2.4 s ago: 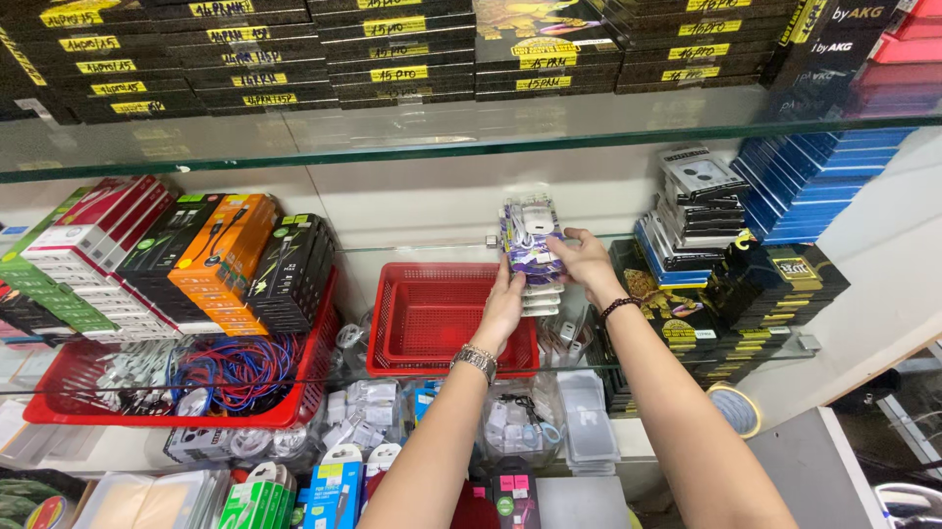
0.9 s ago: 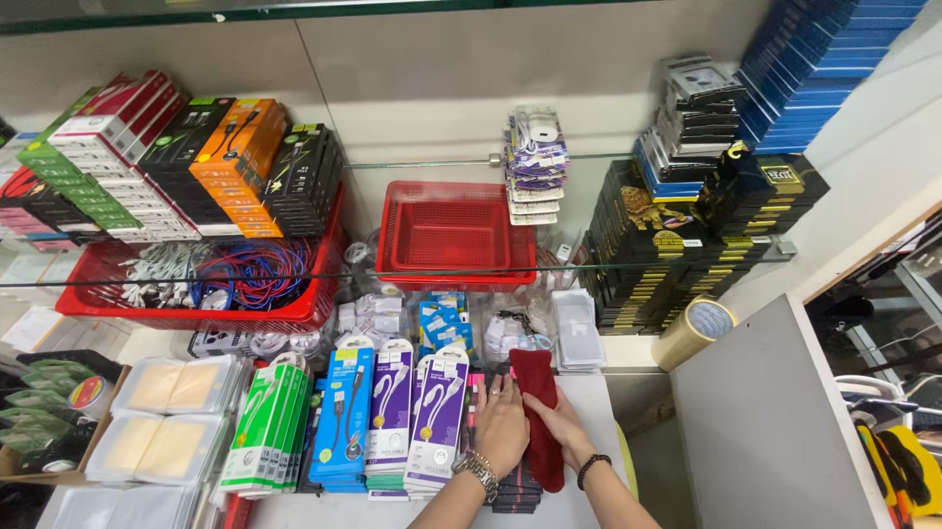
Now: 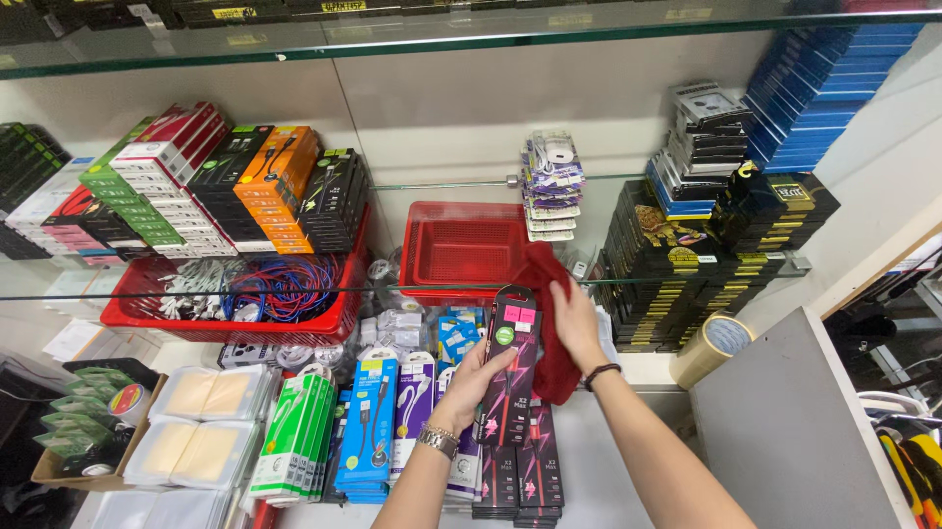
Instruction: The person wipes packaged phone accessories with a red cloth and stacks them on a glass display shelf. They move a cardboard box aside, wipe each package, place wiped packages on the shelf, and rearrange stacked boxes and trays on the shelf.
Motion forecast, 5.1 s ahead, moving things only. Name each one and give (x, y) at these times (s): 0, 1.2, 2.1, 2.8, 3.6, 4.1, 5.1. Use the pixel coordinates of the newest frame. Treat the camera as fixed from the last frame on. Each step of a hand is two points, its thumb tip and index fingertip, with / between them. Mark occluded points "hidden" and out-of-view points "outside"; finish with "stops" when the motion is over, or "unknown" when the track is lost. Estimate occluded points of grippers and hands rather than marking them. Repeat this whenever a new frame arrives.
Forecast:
red cloth: (553, 331) (530, 376) (534, 382) (593, 360) (596, 429) (553, 435) (483, 364)
black and pink cable packages: (509, 367) (427, 328) (472, 304) (501, 210) stops
black and pink cable packages: (499, 473) (499, 473) (499, 473) (499, 473) (499, 473) (491, 436) (443, 388)
left hand: (515, 351)/(520, 335) (411, 292)/(431, 298) (472, 303)/(467, 298) (498, 218)/(480, 200) (522, 366)/(524, 367) (533, 427)/(521, 401) (443, 351)/(455, 347)
right hand: (549, 278)/(546, 272) (504, 330)/(499, 333) (520, 335)/(523, 326) (595, 342)/(596, 336) (568, 367)/(563, 384) (525, 391)/(531, 384) (465, 311)/(467, 299)

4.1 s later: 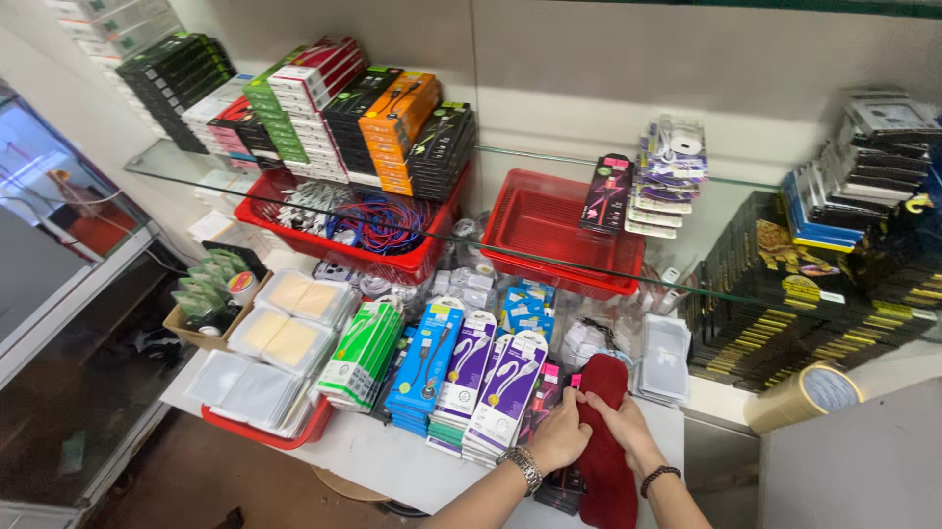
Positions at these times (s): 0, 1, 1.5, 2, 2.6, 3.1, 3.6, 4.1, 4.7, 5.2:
red cloth: (605, 441) (551, 349) (541, 343) (551, 334) (547, 363) (640, 365) (665, 391) (668, 389) (662, 421) (610, 478)
black and pink cable packages: (548, 419) (518, 355) (510, 317) (519, 316) (494, 288) (562, 224) (611, 202) (605, 198) (611, 188) (611, 188)
left hand: (587, 425)/(581, 397) (517, 324)/(529, 324) (521, 341)/(525, 326) (528, 318)/(529, 308) (487, 263)/(488, 251) (550, 225)/(536, 214) (619, 253)/(601, 199) (613, 253)/(601, 207) (588, 271)/(576, 249) (585, 460)/(588, 428)
right hand: (588, 388)/(594, 384) (548, 291)/(553, 280) (538, 291)/(537, 275) (545, 280)/(537, 274) (531, 314)/(527, 305) (629, 330)/(623, 332) (656, 371)/(648, 373) (661, 367)/(652, 370) (653, 372)/(641, 379) (577, 406)/(582, 422)

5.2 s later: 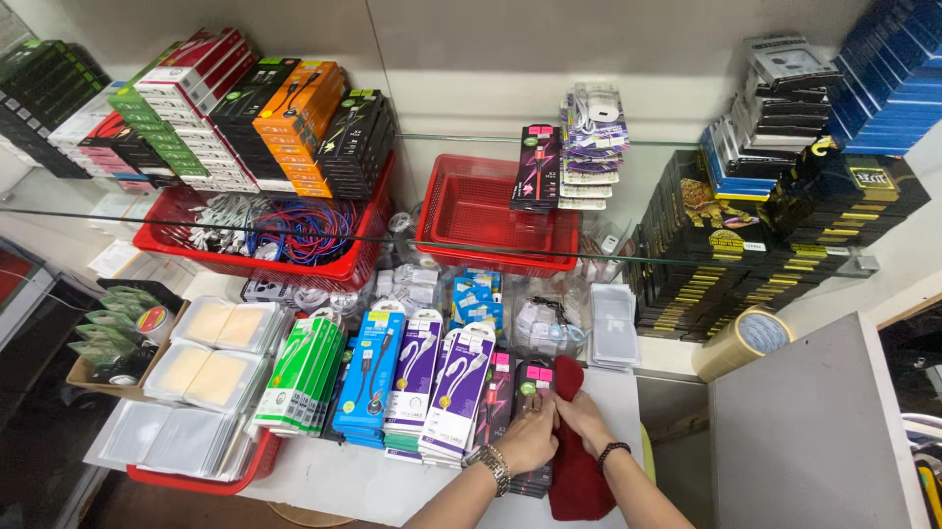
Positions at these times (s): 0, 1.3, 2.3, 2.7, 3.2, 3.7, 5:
red cloth: (575, 448) (494, 275) (500, 351) (576, 378) (571, 406) stops
black and pink cable packages: (531, 414) (470, 367) (450, 300) (513, 188) (540, 170) (536, 163) (523, 153)
left hand: (552, 434)/(550, 403) (479, 300)/(477, 278) (442, 284)/(434, 273) (512, 190)/(495, 175) (524, 203)/(498, 188) (522, 194)/(505, 180) (505, 409)/(497, 346)
right hand: (537, 384)/(545, 397) (486, 288)/(488, 268) (495, 307)/(499, 283) (567, 345)/(575, 332) (558, 238)/(568, 215) (535, 234)/(557, 213) (512, 400)/(567, 367)

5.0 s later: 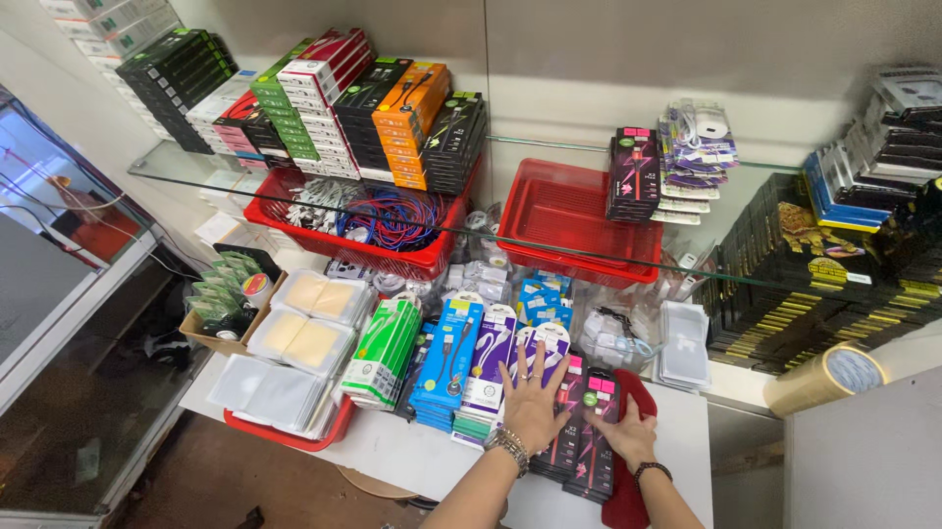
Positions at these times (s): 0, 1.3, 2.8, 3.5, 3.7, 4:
red cloth: (633, 448) (538, 312) (554, 345) (566, 329) stops
black and pink cable packages: (595, 433) (539, 382) (480, 317) (573, 224) (617, 186) (629, 170)
left hand: (569, 418)/(568, 354) (498, 311)/(525, 302) (455, 281)/(469, 278) (562, 232)/(535, 210) (591, 209)/(581, 201) (605, 202)/(582, 184)
right hand: (575, 410)/(631, 385) (524, 338)/(527, 299) (507, 327)/(513, 294) (590, 243)/(596, 222) (628, 218)/(647, 202) (629, 227)/(644, 195)

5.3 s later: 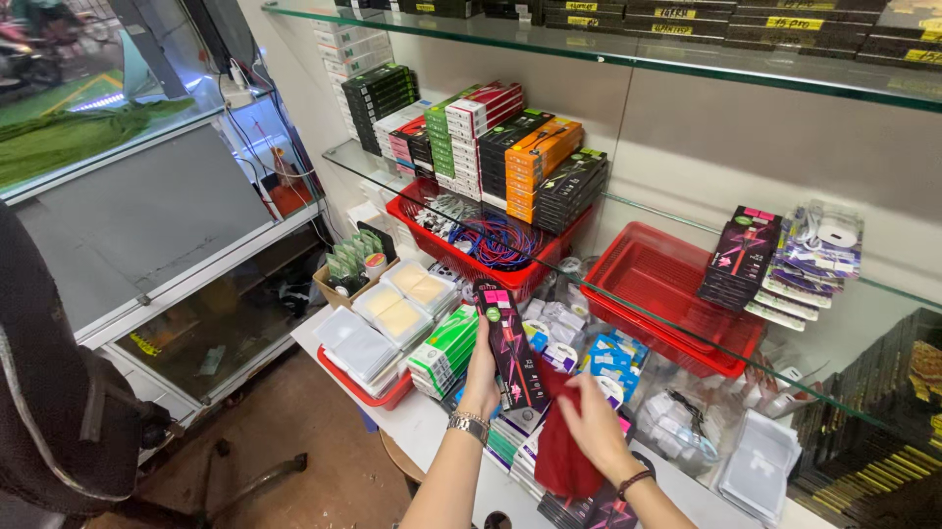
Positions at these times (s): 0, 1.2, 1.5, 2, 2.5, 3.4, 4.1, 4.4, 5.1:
red cloth: (568, 438) (594, 346) (608, 380) (578, 400) (584, 420) (584, 420) (584, 420) (584, 420) (568, 424)
black and pink cable packages: (511, 348) (565, 334) (541, 327) (494, 323) (711, 275) (763, 255) (755, 243) stops
black and pink cable packages: hidden (623, 514) (623, 514) (623, 514) (623, 514) (623, 514) outside (609, 519) (510, 361)
left hand: (482, 318)/(511, 323) (559, 325)/(568, 338) (522, 299)/(540, 307) (464, 298)/(486, 297) (685, 287)/(667, 266) (702, 276)/(720, 287) (595, 387)/(597, 373) (577, 419)/(574, 390) (499, 335)/(513, 333)
right hand: (562, 393)/(573, 378) (583, 335)/(593, 319) (601, 358)/(598, 349) (564, 408)/(573, 384) (713, 320)/(726, 299) (761, 346)/(765, 330) (629, 482)/(654, 475) (626, 468)/(655, 462) (548, 450)/(556, 413)

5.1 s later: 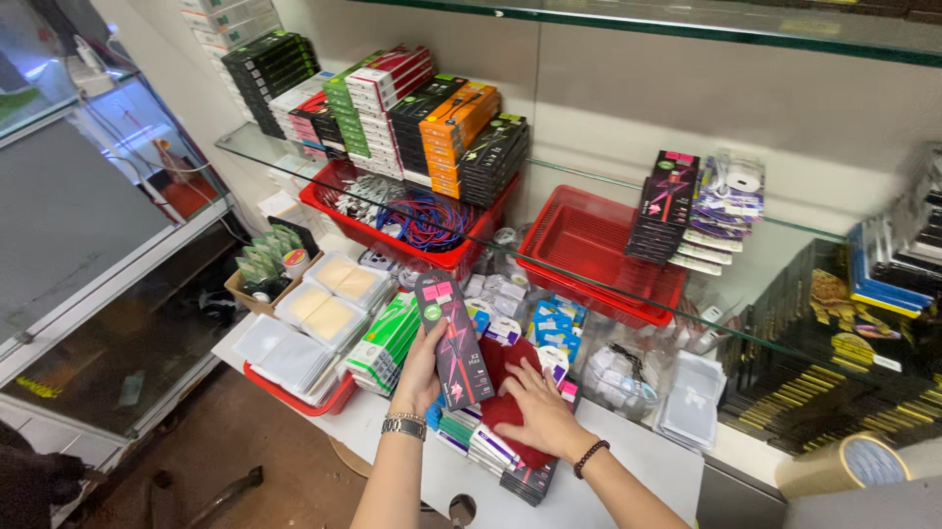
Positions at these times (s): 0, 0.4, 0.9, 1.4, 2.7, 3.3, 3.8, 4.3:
red cloth: (515, 397) (484, 316) (517, 306) (547, 307) (524, 329) (549, 400) stops
black and pink cable packages: (453, 341) (479, 356) (502, 333) (503, 321) (496, 317) (553, 298) (685, 208) (687, 196)
left hand: (439, 318)/(454, 312) (452, 312)/(491, 308) (509, 344)/(504, 328) (507, 337)/(498, 318) (493, 307)/(504, 298) (541, 256)/(532, 246) (653, 249)/(645, 219) (606, 244)/(593, 217)
right hand: (502, 421)/(506, 384) (471, 349)/(479, 308) (522, 295)/(529, 269) (542, 282)/(545, 272) (506, 306)/(525, 286) (580, 334)/(576, 315) (676, 272)/(695, 242) (639, 287)/(653, 259)

